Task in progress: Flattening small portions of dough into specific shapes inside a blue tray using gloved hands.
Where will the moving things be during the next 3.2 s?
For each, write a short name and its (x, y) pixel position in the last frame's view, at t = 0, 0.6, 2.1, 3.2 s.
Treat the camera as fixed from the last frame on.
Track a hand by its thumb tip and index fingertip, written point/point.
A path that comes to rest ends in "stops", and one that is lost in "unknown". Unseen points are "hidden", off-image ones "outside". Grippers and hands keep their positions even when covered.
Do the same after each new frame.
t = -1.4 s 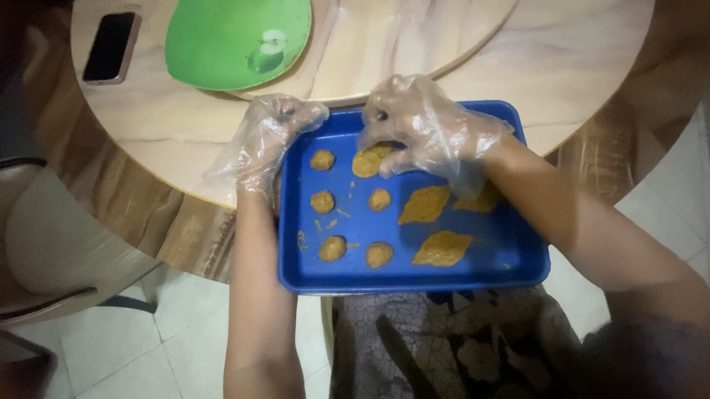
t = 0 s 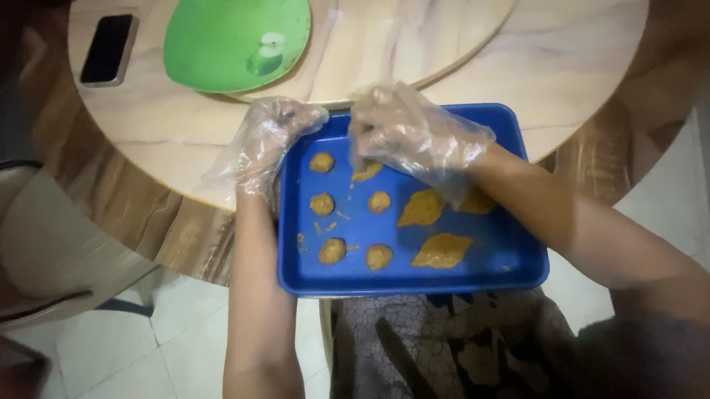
right hand: (357, 160)/(362, 158) (356, 146)/(367, 156) (366, 133)/(365, 148) (361, 135)/(375, 131)

